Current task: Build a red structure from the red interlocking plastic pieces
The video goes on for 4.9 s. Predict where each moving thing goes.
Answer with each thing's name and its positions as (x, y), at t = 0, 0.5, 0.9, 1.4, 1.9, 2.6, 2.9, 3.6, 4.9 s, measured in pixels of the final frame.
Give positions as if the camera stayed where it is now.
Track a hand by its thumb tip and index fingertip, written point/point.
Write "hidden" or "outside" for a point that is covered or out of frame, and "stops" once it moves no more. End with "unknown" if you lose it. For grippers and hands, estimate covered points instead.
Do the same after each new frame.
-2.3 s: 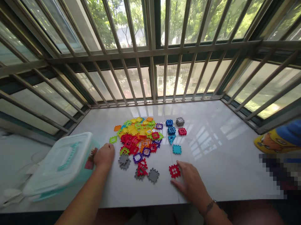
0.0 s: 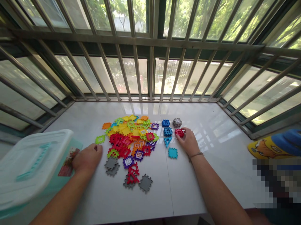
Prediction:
red square window tile: (147, 151) (147, 151) (147, 151) (147, 151) (148, 152) (152, 154) (153, 154) (178, 145) (190, 143)
right hand: (177, 135)/(181, 128) (177, 134)/(180, 129) (173, 139)/(173, 137) (149, 156)/(147, 152) (150, 157)/(150, 153) (156, 151)/(153, 150) (154, 159)/(152, 150) (178, 148)/(181, 139) (186, 145)/(194, 137)

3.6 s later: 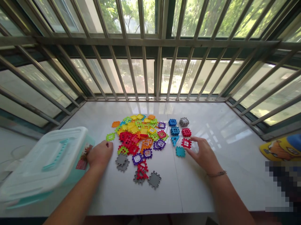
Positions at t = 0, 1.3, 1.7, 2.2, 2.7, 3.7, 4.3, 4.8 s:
red square window tile: (186, 144) (198, 143) (197, 143) (187, 131) stops
right hand: (186, 147)/(190, 138) (194, 144)/(202, 137) (193, 144)/(202, 136) (185, 133)/(194, 125) (183, 134)/(192, 125) (191, 130)/(196, 125) (196, 130)/(199, 125) (170, 138)/(167, 133)

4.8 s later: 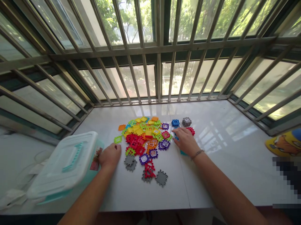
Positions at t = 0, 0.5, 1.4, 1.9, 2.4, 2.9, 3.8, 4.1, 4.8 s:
red square window tile: (166, 134) (164, 134) (168, 163) (169, 163) (169, 163) (170, 163) (169, 160) stops
right hand: (174, 138)/(170, 133) (168, 138)/(160, 133) (166, 162)/(165, 153) unknown

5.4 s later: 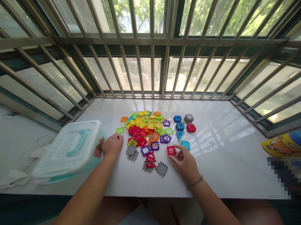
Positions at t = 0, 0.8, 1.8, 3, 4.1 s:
red square window tile: (171, 151) (194, 126) (192, 126) stops
right hand: (171, 155)/(175, 146) (193, 129)/(199, 125) stops

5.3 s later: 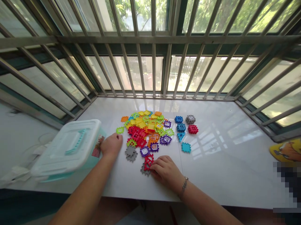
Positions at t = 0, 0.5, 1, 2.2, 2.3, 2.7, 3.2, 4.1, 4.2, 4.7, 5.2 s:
red triangle tile: (148, 166) (148, 167) (193, 148) (194, 139) stops
red triangle tile: (150, 159) (150, 159) (150, 159) (150, 159) (150, 159) (150, 159) (151, 160) (149, 160) (149, 159) (178, 166) (182, 166)
right hand: (151, 172)/(151, 170) (154, 169)/(152, 171) (198, 142)/(198, 144) (196, 142)/(193, 142) (196, 142)/(193, 142) (197, 140)/(194, 140) (157, 163)/(156, 160) (156, 162)/(149, 154) (156, 162)/(149, 154) (181, 162)/(175, 153) (185, 176)/(182, 161)

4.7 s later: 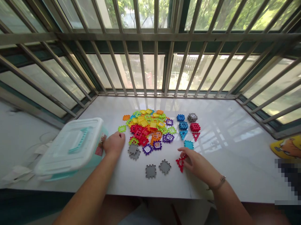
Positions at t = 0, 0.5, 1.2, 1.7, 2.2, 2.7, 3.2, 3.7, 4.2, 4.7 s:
red triangle tile: (181, 163) (184, 163) (198, 140) (196, 135) stops
left hand: (120, 134)/(119, 137) (120, 134)/(119, 137) (120, 134)/(119, 138) (120, 134)/(119, 138) (120, 134)/(119, 138) (120, 134)/(118, 138) (120, 134)/(119, 138) (120, 134)/(119, 137) (120, 134)/(120, 137) (147, 131)/(147, 126)
right hand: (184, 159)/(177, 150) (188, 172)/(185, 158) (196, 145)/(202, 135) (195, 139)/(203, 130) (195, 139)/(202, 129) (194, 139)/(202, 129) (198, 137)/(204, 129) (202, 135)/(205, 130) (203, 135)/(204, 132) (204, 135)/(204, 134)

